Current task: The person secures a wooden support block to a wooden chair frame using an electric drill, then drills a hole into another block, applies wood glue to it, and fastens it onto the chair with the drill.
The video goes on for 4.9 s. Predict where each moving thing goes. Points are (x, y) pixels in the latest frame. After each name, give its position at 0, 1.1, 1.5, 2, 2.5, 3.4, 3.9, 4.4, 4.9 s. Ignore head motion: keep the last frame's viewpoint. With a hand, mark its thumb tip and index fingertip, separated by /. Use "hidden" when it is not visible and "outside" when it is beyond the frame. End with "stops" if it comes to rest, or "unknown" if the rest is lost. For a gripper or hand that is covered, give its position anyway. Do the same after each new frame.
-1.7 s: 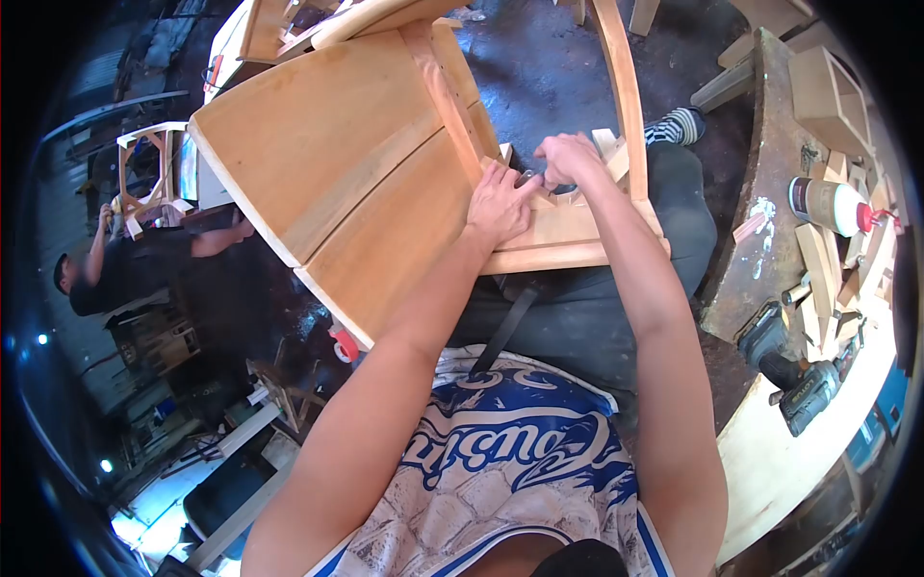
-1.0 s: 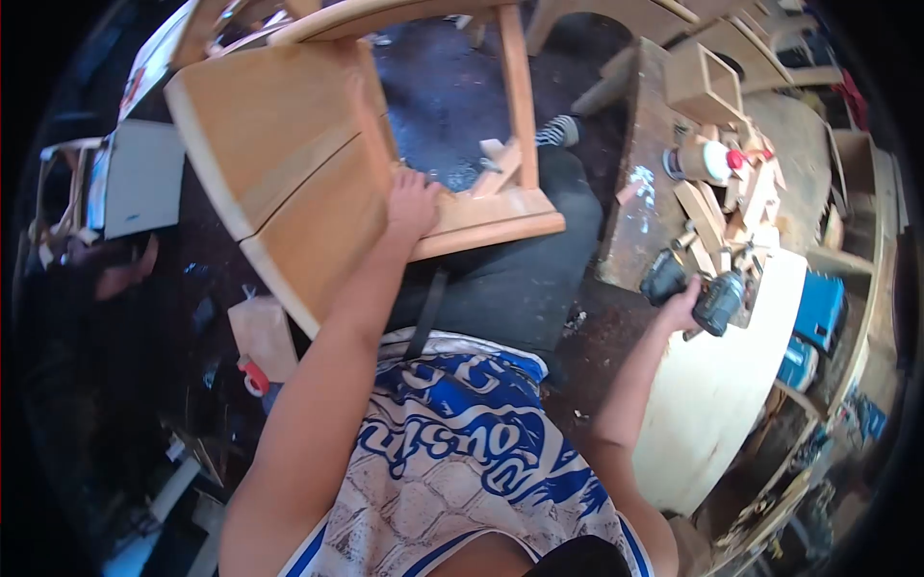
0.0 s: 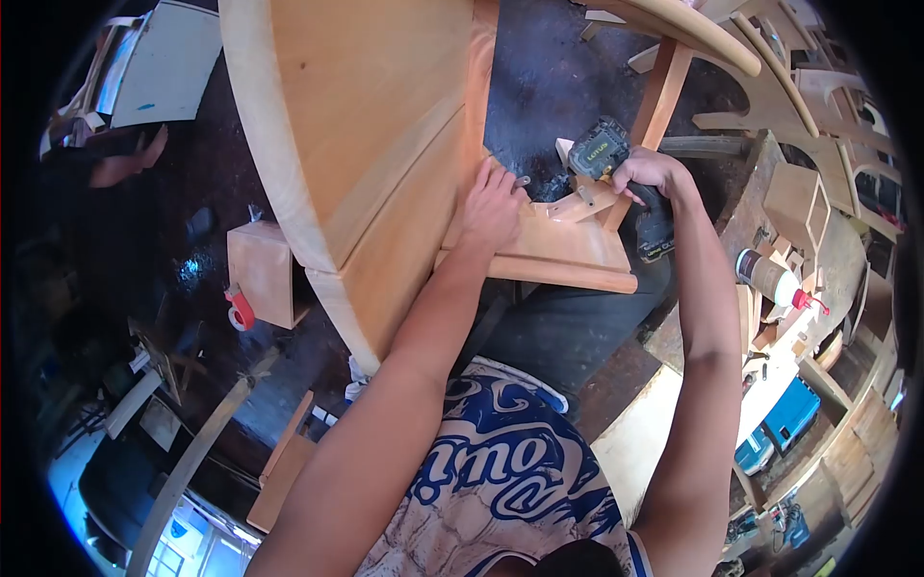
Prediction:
wooden chair frame: (440, 159) (432, 167) (428, 165) (429, 163) (418, 138) (408, 141) (407, 143) stops
wooden support block: (494, 166) (493, 165) (497, 168) (497, 163) (529, 197) (524, 200) stops

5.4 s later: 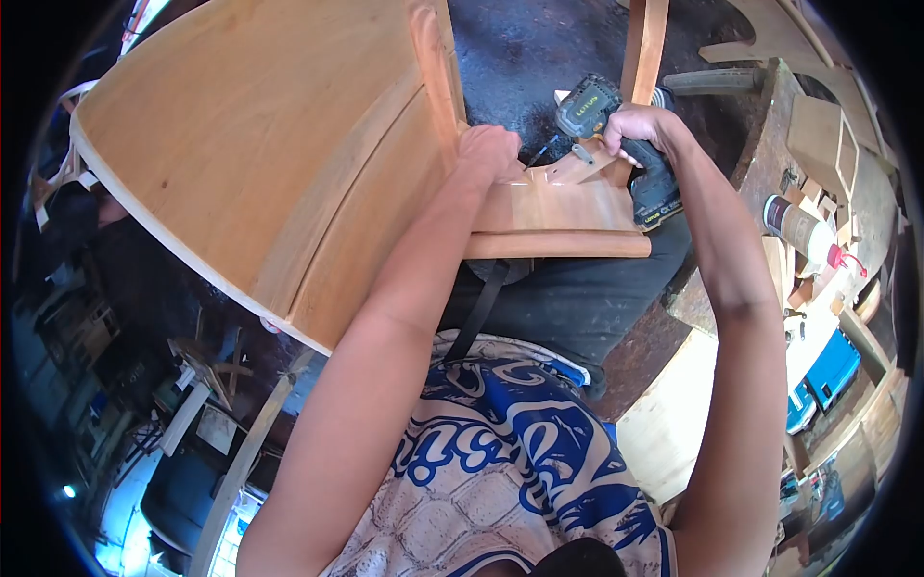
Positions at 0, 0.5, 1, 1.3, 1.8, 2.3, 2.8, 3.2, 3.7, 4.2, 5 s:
cordless drill: (601, 120) (599, 121) (597, 120) (592, 125) (597, 119) (592, 120) (590, 120) (585, 124) (582, 123) (601, 110) (618, 114)
wooden support block: (515, 173) (517, 173) (516, 171) (519, 171) (518, 172) (518, 173) (519, 176) (518, 176) (520, 178) (521, 170) (499, 154)
left hand: (506, 169)/(506, 162) (509, 166)/(507, 160) (509, 168)/(506, 159) (509, 167)/(507, 158) (509, 166)/(507, 157) (511, 170)/(509, 159) (509, 170)/(507, 162) (511, 171)/(507, 161) (511, 171)/(507, 162) (510, 169)/(513, 152) (485, 155)/(491, 166)
right hand: (610, 149)/(608, 148) (606, 155)/(604, 155) (608, 148)/(608, 149) (604, 152)/(606, 153) (607, 145)/(609, 147) (603, 148)/(601, 149) (602, 149)/(603, 150) (600, 154)/(600, 153) (602, 153)/(601, 152) (615, 137)/(617, 140) (601, 116)/(608, 121)

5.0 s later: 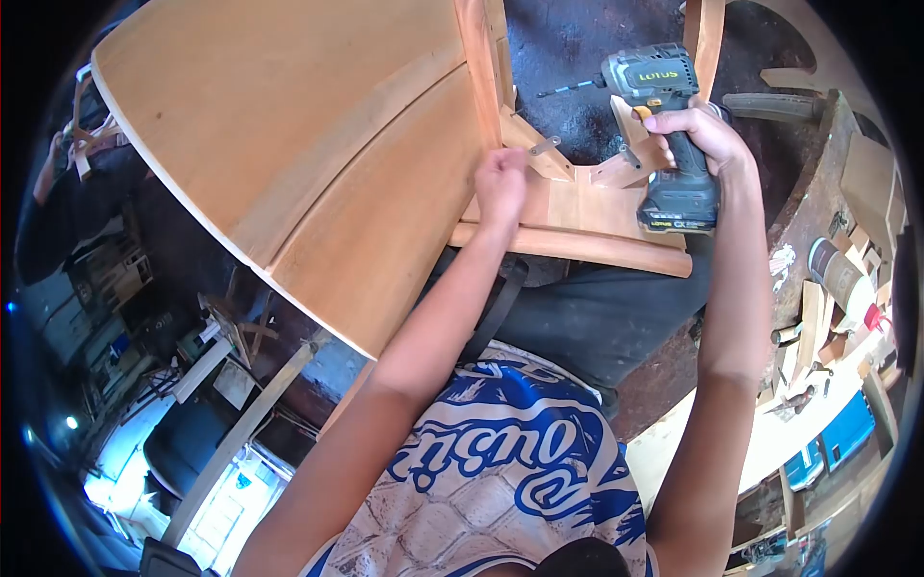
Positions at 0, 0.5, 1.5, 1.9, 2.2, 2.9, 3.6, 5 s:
cordless drill: (667, 123) (647, 127) (641, 117) (639, 114) stops
wooden chair frame: (419, 127) (430, 139) (440, 145) (440, 143) (440, 141) (431, 143) (421, 146) (412, 145)
wooden support block: (540, 151) (544, 146) (559, 153) (561, 153) (564, 156) stops
left hand: (525, 150)/(530, 163) (507, 128)/(522, 157) (500, 125)/(514, 150) stops
right hand: (649, 123)/(656, 130) (624, 117)/(616, 120) (623, 116)/(613, 116) (621, 112)/(609, 112) (620, 110)/(609, 111) (621, 108)/(615, 110) (623, 109)/(616, 112) (616, 114)/(610, 116)

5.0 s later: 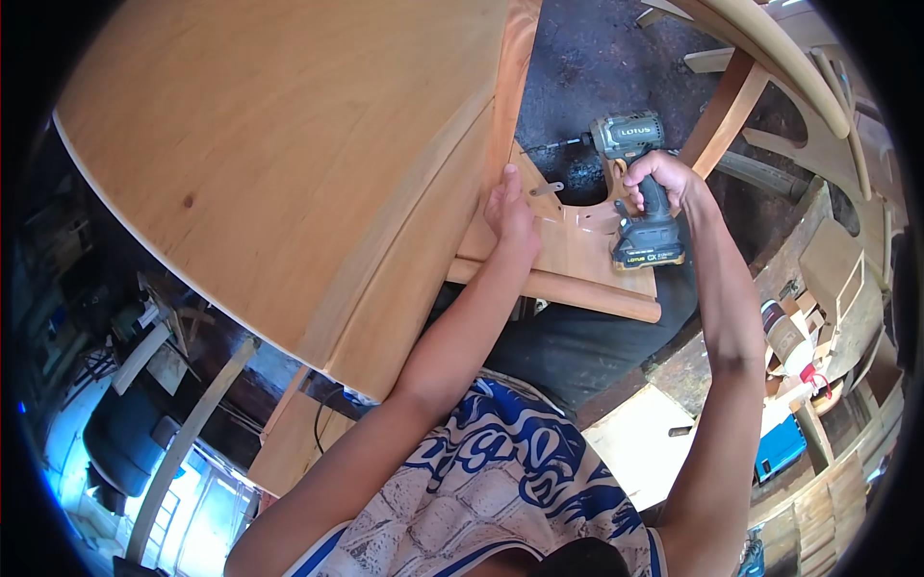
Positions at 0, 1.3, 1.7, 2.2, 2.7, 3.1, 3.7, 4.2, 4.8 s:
cordless drill: (645, 176) (639, 195) (642, 196) (639, 197) (639, 193) (680, 192) (652, 202) (650, 200) (640, 194)
left hand: (508, 164)/(515, 188) (659, 128)/(652, 126) (658, 128)/(653, 126) (652, 125)/(647, 124) (657, 124)/(646, 123) (712, 167)/(689, 146) (681, 175)/(663, 155) (682, 171)/(667, 157) (669, 160)/(662, 153)
right hand: (626, 178)/(618, 175) (623, 182)/(627, 184) (623, 181)/(627, 183) (618, 181)/(621, 182) (617, 178)/(616, 176) (669, 199)/(671, 200) (650, 211)/(649, 211) (647, 213)/(646, 213) (648, 220)/(648, 217)

